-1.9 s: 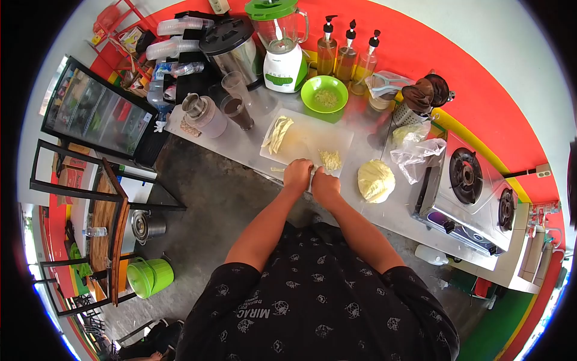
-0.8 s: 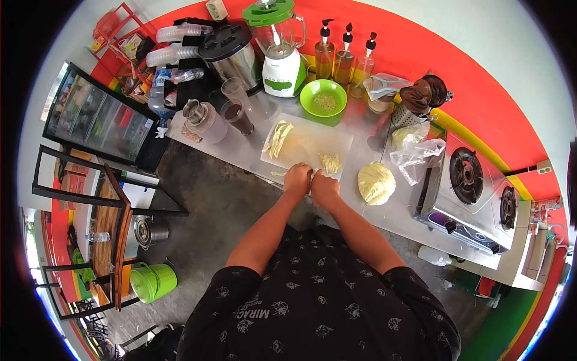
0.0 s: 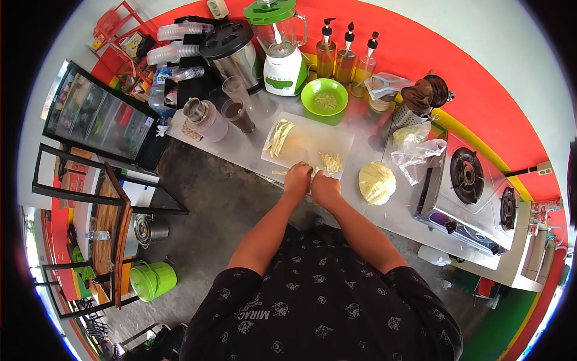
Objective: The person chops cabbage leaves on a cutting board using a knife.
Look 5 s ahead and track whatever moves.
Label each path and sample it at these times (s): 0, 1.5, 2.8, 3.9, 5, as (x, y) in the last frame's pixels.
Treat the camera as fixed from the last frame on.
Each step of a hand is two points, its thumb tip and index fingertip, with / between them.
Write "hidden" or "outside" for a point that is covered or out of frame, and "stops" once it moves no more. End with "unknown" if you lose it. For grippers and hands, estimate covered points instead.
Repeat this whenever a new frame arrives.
kitchen knife: (313, 164) (322, 167) (309, 158) (321, 161) (306, 151)
small cabbage leaf piece: (313, 172) hidden (303, 165) hidden hidden
left hand: (309, 168)/(311, 170) (301, 163)/(308, 161) (295, 164)/(304, 162) stops
right hand: (316, 184)/(322, 177) (318, 183)/(328, 181) (307, 178)/(315, 175) (321, 181)/(326, 179) (305, 170)/(311, 168)

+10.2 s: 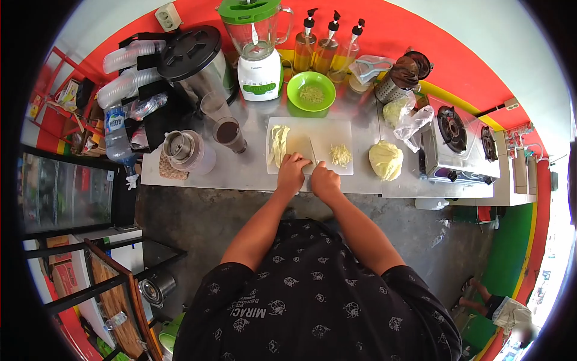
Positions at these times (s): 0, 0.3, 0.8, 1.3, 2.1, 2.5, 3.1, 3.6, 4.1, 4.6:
kitchen knife: (314, 153) (313, 152) (313, 152) (313, 154) (311, 153) (325, 156) (318, 157) (317, 158) (316, 157) (314, 153)
left hand: (299, 166)/(309, 161) (305, 164)/(310, 161) (308, 161)/(311, 158) stops
right hand: (317, 177)/(323, 168) (316, 179)/(322, 169) (316, 175)/(322, 168) (315, 178)/(320, 172) (314, 175)/(319, 171) (330, 178)/(336, 174) (321, 180)/(326, 175) (322, 180)/(326, 174) (322, 184)/(326, 174) (321, 178)/(325, 170)

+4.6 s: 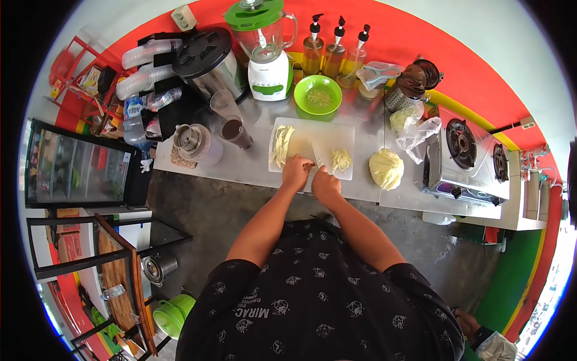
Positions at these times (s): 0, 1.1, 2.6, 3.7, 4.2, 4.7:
kitchen knife: (315, 155) (314, 158) (313, 160) (334, 157) (328, 156) (324, 161)
right hand: (319, 180)/(325, 173) (319, 182)/(324, 175) (318, 183)/(322, 177) (338, 176)/(342, 174) (327, 174)/(335, 177) (323, 177)/(331, 180)

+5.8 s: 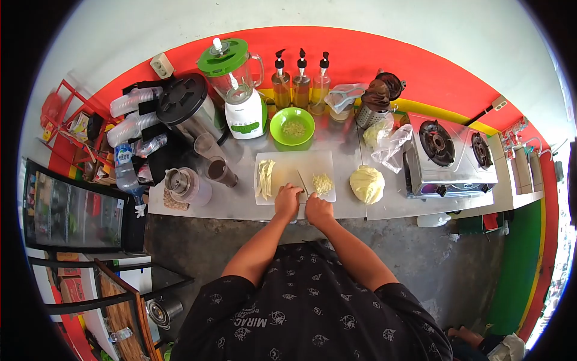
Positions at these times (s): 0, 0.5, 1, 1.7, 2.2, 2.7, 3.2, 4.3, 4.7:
left hand: (298, 190)/(302, 188) (296, 192)/(300, 189) (296, 191)/(299, 189) (297, 192)/(299, 190) (295, 192)/(298, 190) (290, 193)/(297, 190) (290, 193)/(296, 191) (286, 196)/(295, 192) (286, 196)/(295, 192)

